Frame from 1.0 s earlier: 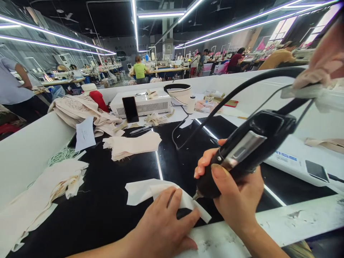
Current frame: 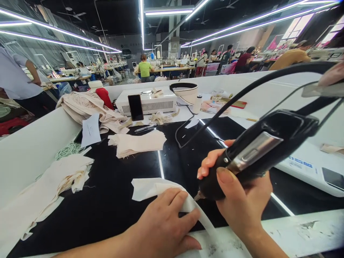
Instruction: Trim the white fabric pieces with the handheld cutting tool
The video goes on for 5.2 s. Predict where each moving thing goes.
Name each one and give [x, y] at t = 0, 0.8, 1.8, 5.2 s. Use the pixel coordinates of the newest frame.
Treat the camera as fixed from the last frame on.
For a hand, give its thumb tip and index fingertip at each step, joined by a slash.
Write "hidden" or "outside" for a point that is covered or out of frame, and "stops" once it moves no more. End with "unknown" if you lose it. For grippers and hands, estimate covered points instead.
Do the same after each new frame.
black handheld electric cutting tool: [255, 153] [235, 144] [300, 157] hidden
white fabric piece: [168, 188] [167, 187] [185, 205] hidden
left hand: [205, 254]/[197, 210] [205, 252]/[197, 212] [175, 201]/[178, 205] unknown
right hand: [214, 163]/[224, 152] [204, 153]/[214, 141] [243, 167]/[247, 148] unknown

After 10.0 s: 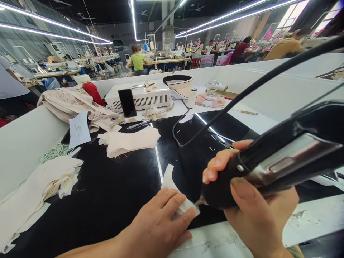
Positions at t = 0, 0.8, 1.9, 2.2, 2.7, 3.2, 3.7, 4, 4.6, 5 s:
black handheld electric cutting tool: [282, 156] [279, 152] [276, 153] [276, 153] [277, 154] [273, 154] [251, 144] [249, 144] [245, 142] [242, 144]
white fabric piece: [177, 195] [184, 207] [185, 205] [186, 204] [188, 205] [189, 212] [188, 212] [189, 213] [186, 215] [174, 212]
left hand: [196, 230]/[194, 211] [202, 241]/[200, 214] [198, 248]/[200, 211] [202, 248]/[199, 208] [193, 224]/[186, 212] [192, 220]/[189, 202] [193, 217]/[190, 202] [190, 220]/[192, 201] [184, 215]/[186, 197] [164, 188]/[176, 184]
right hand: [227, 172]/[234, 149] [225, 165]/[230, 144] [223, 168]/[232, 146] [223, 168]/[232, 147] [221, 168]/[230, 149] [220, 169]/[230, 149] [207, 156]/[218, 141] [203, 156]/[215, 141] [201, 156]/[214, 138] [201, 157]/[212, 139]

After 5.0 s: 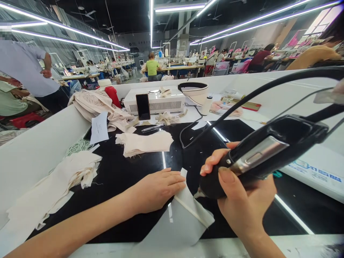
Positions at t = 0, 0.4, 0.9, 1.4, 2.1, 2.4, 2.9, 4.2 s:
black handheld electric cutting tool: [261, 155] [254, 156] [256, 156] [253, 154] [243, 140] [232, 140] [239, 136] [178, 144]
white fabric piece: [183, 216] [182, 215] [183, 217] [187, 222] [186, 217] [184, 217] [184, 220] [189, 214]
teal-handled thread snips: [277, 174] [277, 174] [277, 174] [277, 174] [277, 174] [277, 174] [277, 174] [234, 162]
left hand: [173, 191]/[186, 189] [172, 190]/[184, 187] [173, 196]/[190, 199] [178, 201]/[193, 204] [175, 198]/[191, 200] [172, 197]/[190, 197] [193, 203]/[193, 198] [209, 224]/[192, 218]
right hand: [218, 163]/[229, 148] [211, 161]/[223, 153] [212, 162]/[227, 149] [212, 158]/[227, 148] [204, 145]/[216, 137] [200, 144]/[211, 142] [233, 154]/[232, 137] [235, 164]/[235, 162]

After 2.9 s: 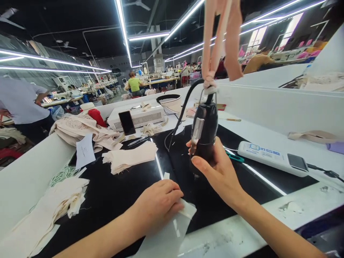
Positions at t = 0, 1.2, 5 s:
black handheld electric cutting tool: [204, 136] [159, 152] [159, 152]
white fabric piece: [175, 224] [177, 216] [179, 243]
teal-handled thread snips: [233, 156] [212, 159] hidden
left hand: [181, 205]/[181, 200] [192, 218]/[182, 220] [200, 256]/outside
right hand: [191, 152]/[193, 139] [214, 161]/[214, 159] unknown

